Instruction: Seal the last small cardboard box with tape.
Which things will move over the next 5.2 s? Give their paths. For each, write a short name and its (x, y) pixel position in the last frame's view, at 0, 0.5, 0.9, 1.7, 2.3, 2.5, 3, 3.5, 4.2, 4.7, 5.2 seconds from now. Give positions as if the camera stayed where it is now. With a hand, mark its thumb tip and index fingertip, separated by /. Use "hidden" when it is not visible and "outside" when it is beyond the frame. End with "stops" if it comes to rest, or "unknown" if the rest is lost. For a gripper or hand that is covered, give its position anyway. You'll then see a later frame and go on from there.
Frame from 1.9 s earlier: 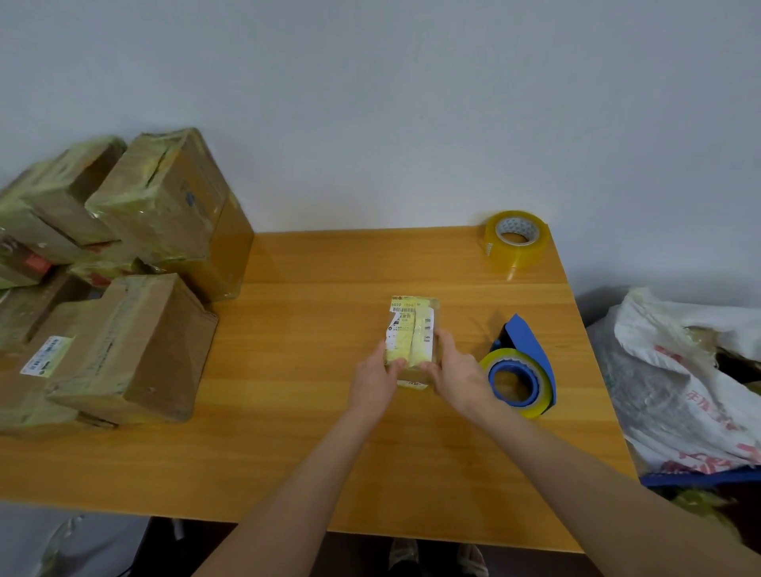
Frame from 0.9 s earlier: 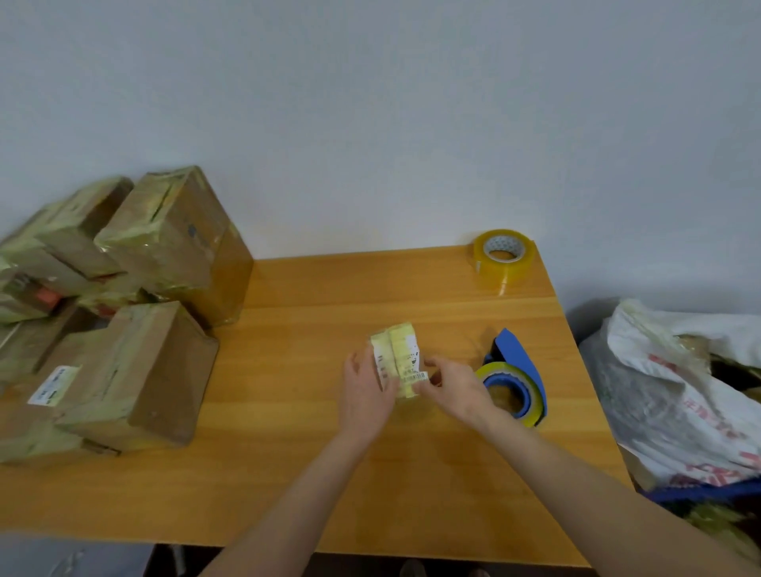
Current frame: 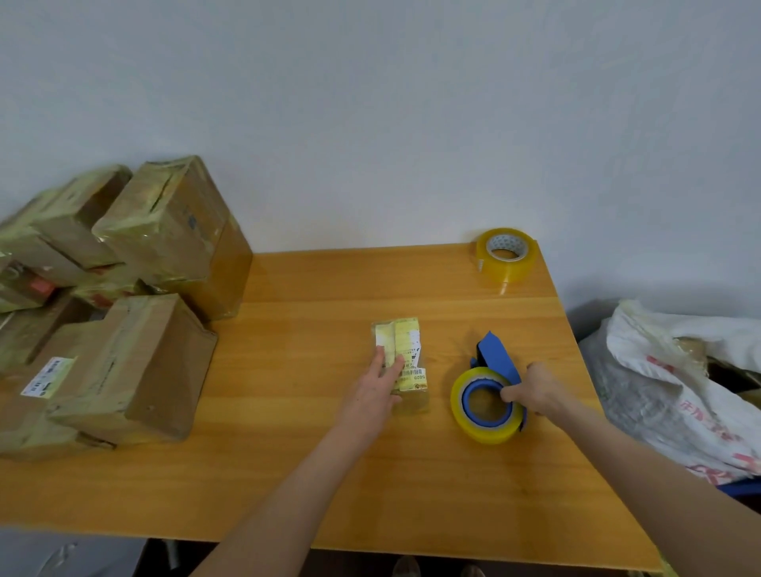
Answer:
blue tape dispenser with yellowish tape roll: (489, 394) (486, 398) (490, 380) (463, 381) (498, 379) (495, 379) (481, 388) (480, 389) (482, 395) (500, 404) (485, 407)
left hand: (395, 392)/(398, 349) (388, 387)/(393, 344) (393, 394)/(394, 348) (398, 360)/(400, 367) (339, 368)/(340, 379) (342, 371)/(343, 381) (363, 379)/(363, 390) (363, 372)/(359, 348) (407, 400)/(417, 360) stops
right hand: (504, 399)/(514, 391) (473, 393)/(490, 390) (481, 385)/(489, 355) (469, 419)/(453, 357) (505, 405)/(486, 350) (501, 402)/(482, 350) (486, 405)/(472, 359) (481, 406)/(472, 362) (480, 424)/(469, 358) (509, 423)/(482, 373) (473, 422)/(452, 380)

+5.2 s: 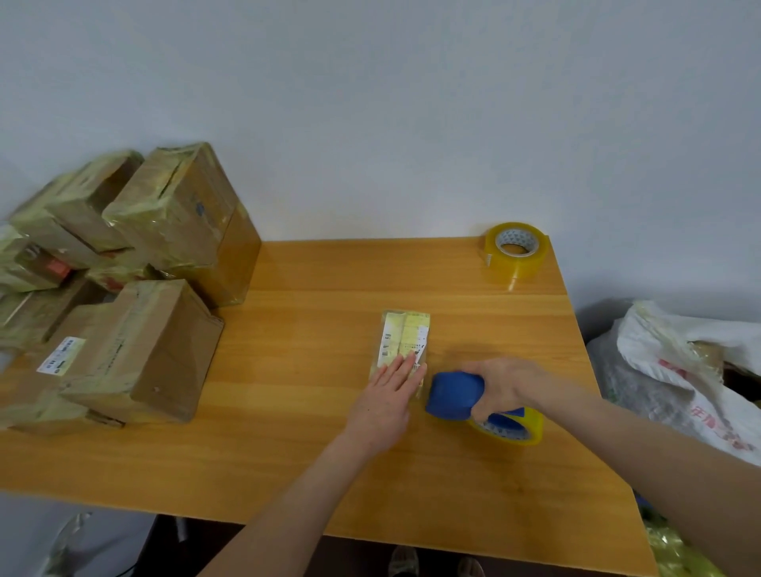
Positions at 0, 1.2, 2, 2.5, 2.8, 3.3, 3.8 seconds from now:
small cardboard box with yellow-white label: (402, 350) (398, 350) (407, 348) (421, 347) stops
blue tape dispenser with yellowish tape roll: (483, 404) (496, 377) (514, 376) stops
left hand: (405, 395)/(423, 353) (388, 370)/(400, 344) (396, 368)/(389, 366) (398, 363)/(403, 356) (403, 369)/(400, 361) (405, 380)/(404, 372) (413, 383)/(390, 350)
right hand: (470, 419)/(452, 376) (500, 361)/(500, 370) (407, 372)/(417, 368) (439, 364)/(436, 365) (441, 365)/(444, 356) (440, 380)/(437, 361) (423, 383)/(447, 353)

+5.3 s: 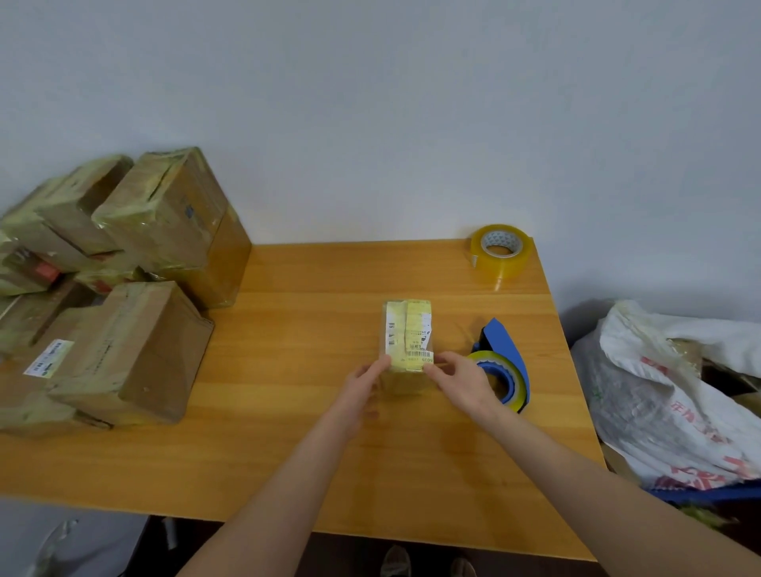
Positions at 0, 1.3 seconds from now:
small cardboard box with yellow-white label: (408, 341) (11, 314)
left hand: (393, 358)/(382, 366) outside
right hand: (423, 360)/(430, 354) (171, 314)/(187, 293)

